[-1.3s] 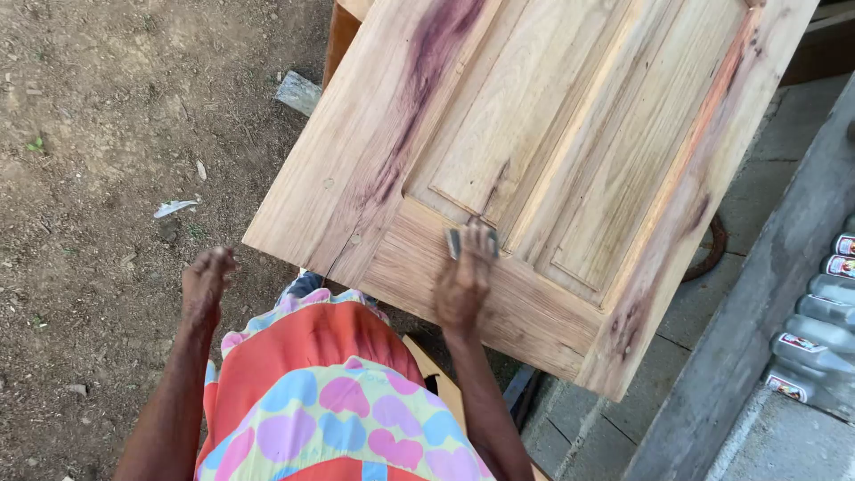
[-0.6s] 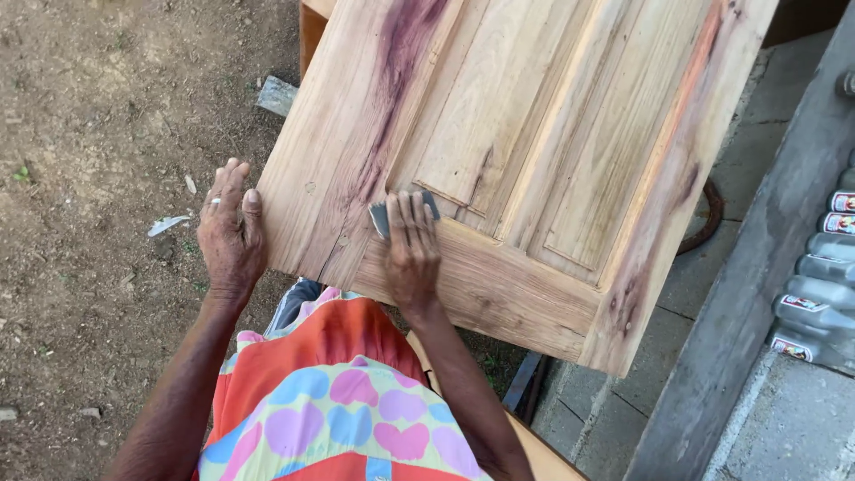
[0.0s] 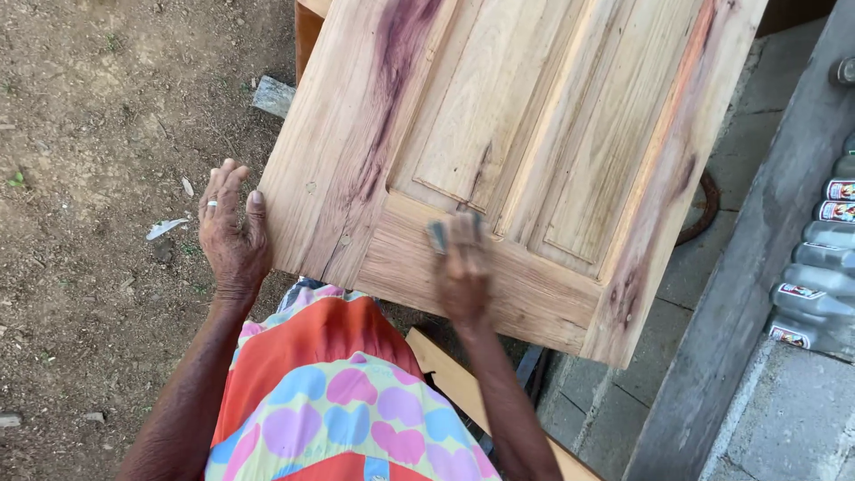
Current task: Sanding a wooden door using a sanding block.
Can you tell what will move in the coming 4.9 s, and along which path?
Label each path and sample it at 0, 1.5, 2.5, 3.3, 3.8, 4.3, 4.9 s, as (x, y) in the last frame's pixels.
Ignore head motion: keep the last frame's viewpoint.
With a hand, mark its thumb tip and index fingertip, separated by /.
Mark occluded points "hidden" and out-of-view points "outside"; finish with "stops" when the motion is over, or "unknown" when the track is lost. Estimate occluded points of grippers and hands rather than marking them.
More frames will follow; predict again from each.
dark gray sanding block: (456, 234) (444, 237) (455, 239) (432, 215) (495, 255) (484, 249) (534, 303)
left hand: (256, 194)/(243, 171) (264, 196)/(252, 175) (261, 197)/(251, 180) (261, 198)/(253, 181) (269, 202)/(256, 184) (253, 199)/(244, 181) (135, 214)/(147, 225)
right hand: (445, 243)/(450, 218) (428, 244)/(439, 224) (435, 242)/(444, 223) (415, 215)/(420, 198) (495, 260)/(489, 245) (491, 262)/(478, 239) (519, 303)/(530, 285)

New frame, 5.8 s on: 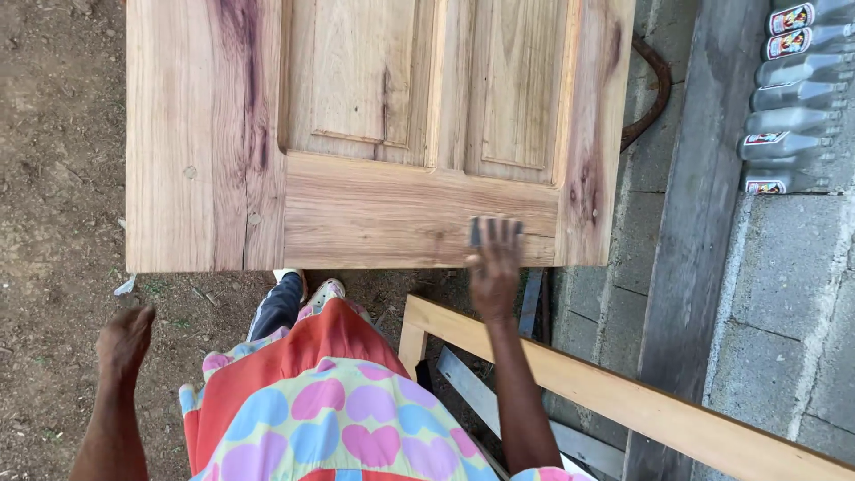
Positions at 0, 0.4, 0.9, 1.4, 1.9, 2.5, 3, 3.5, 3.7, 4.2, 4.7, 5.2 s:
dark gray sanding block: (496, 234) (508, 234) (491, 233) (388, 243) (571, 230) (504, 193) (386, 193) (559, 188) (461, 179) (563, 184) (431, 205) (513, 201)
left hand: (153, 304)/(146, 307) (171, 416)/(171, 423) (213, 318)/(213, 312) (203, 434)/(205, 435) (207, 342)/(207, 334) (206, 340)/(206, 336) (224, 350)/(218, 352) (199, 347)/(196, 348) (211, 356)/(205, 355) (214, 316)/(212, 315) (224, 331)/(216, 331) (150, 304)/(145, 290)
right hand: (472, 251)/(487, 218) (483, 239)/(496, 217) (446, 265)/(486, 216) (329, 296)/(373, 228) (534, 223)/(575, 207) (462, 216)/(498, 176) (329, 256)/(368, 180) (520, 182)/(563, 171) (404, 215)/(457, 167) (520, 188)/(562, 166) (383, 253)/(423, 192) (469, 208)/(515, 184)

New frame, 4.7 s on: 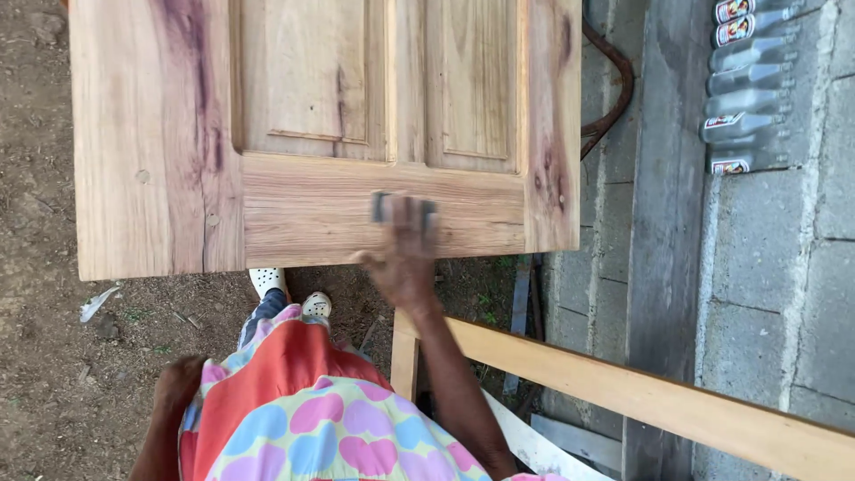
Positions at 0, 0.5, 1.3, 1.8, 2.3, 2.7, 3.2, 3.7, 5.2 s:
dark gray sanding block: (403, 211) (487, 205) (499, 211) (486, 241) (346, 219) (453, 246) (286, 234) (464, 245) (519, 225)
left hand: (209, 351)/(202, 353) (130, 322)/(125, 308) (145, 259)/(116, 230) (149, 252)/(126, 227) (141, 249)/(116, 223) (139, 249)/(114, 220) (135, 249)/(120, 225) (145, 245)/(125, 220) (118, 253)/(101, 232)
right hand: (358, 259)/(396, 199) (444, 214)/(489, 189) (452, 237)/(497, 199) (461, 279)/(478, 227) (323, 285)/(327, 215) (445, 276)/(436, 243) (293, 256)/(264, 248) (453, 259)/(447, 253) (502, 230)/(517, 207)

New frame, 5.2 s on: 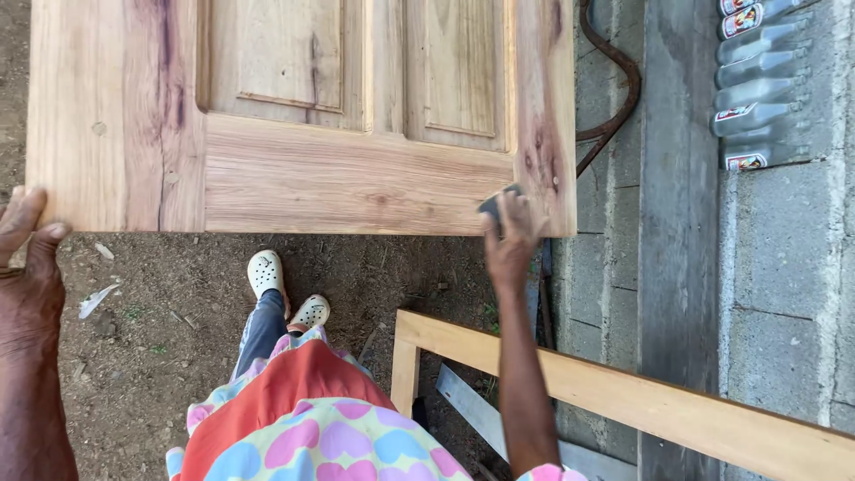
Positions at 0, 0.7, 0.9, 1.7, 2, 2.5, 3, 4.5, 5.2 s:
dark gray sanding block: (502, 208) (514, 192) (545, 168) (545, 174) (496, 216) (522, 177) (542, 140) (469, 161) (440, 164)
left hand: (61, 220)/(42, 197) (95, 231)/(78, 208) (97, 234)/(80, 213) (91, 234)/(70, 209) (86, 228)/(60, 201) (88, 228)/(64, 204) (86, 232)/(60, 206) (106, 239)/(83, 215) (127, 248)/(103, 214)
right hand: (484, 213)/(501, 191) (497, 192)/(519, 176) (522, 166)/(546, 155) (524, 172)/(540, 166) (477, 220)/(499, 203) (507, 177)/(522, 160) (526, 140)/(545, 125) (443, 166)/(465, 151) (418, 161)/(438, 149)

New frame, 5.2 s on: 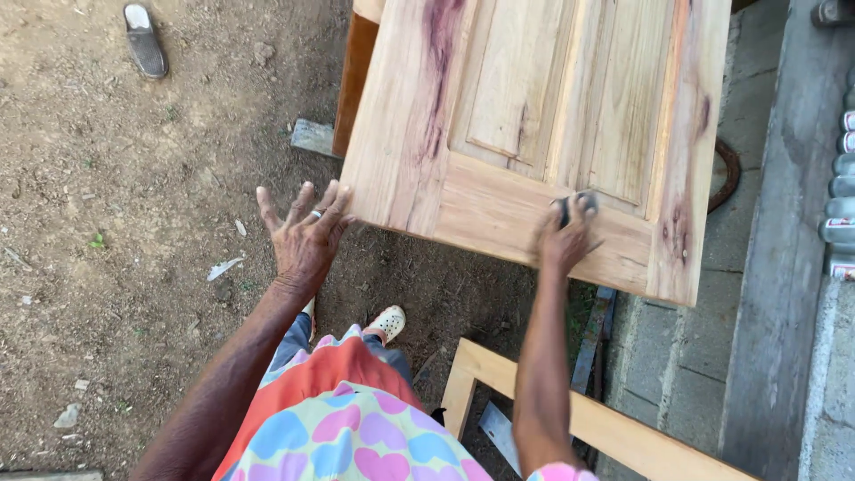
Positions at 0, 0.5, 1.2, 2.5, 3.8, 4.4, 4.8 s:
dark gray sanding block: (574, 210) (549, 191) (468, 166) (429, 221) (436, 216) (420, 211) hidden
left hand: (353, 221)/(347, 192) (350, 221)/(347, 191) (354, 223)/(350, 194) (347, 219)/(345, 189) (311, 261)/(312, 249) (292, 368)/(290, 368) (336, 395)/(335, 395)
right hand: (558, 203)/(574, 197) (528, 188)/(547, 179) (447, 174)/(461, 161) (408, 245)/(418, 220) (414, 245)/(428, 203) (408, 226)/(408, 201) (368, 242)/(334, 204)

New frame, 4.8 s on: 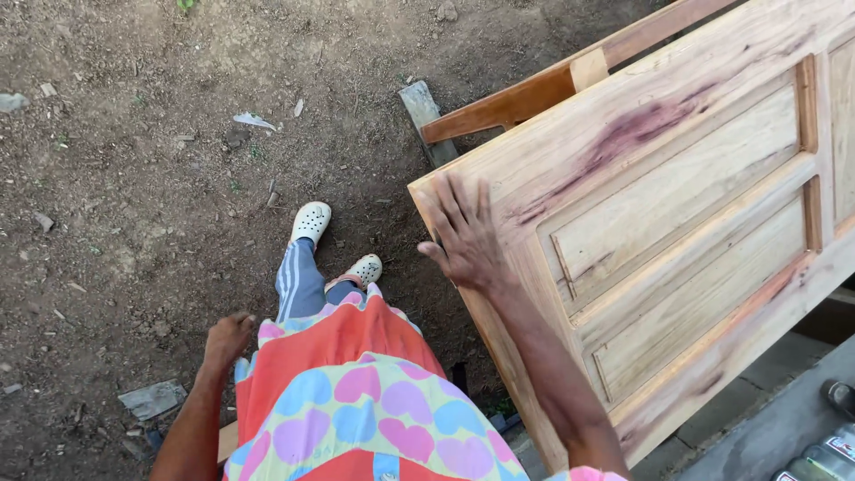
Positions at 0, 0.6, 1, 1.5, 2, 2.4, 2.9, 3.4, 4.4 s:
left hand: (253, 314)/(251, 313) (339, 256)/(336, 246) (342, 249)/(342, 240) (306, 254)/(303, 248) (307, 263)/(303, 255) (307, 260)/(300, 253) (306, 261)/(299, 254) (305, 259)/(299, 253) (302, 283)/(295, 277)
right hand: (419, 248)/(425, 195) (440, 257)/(446, 210) (445, 287)/(471, 237) (411, 230)/(431, 192) (401, 201)/(422, 172) (393, 199)/(412, 174) (402, 170)/(427, 150) (391, 187)/(414, 171) (393, 213)/(403, 197)

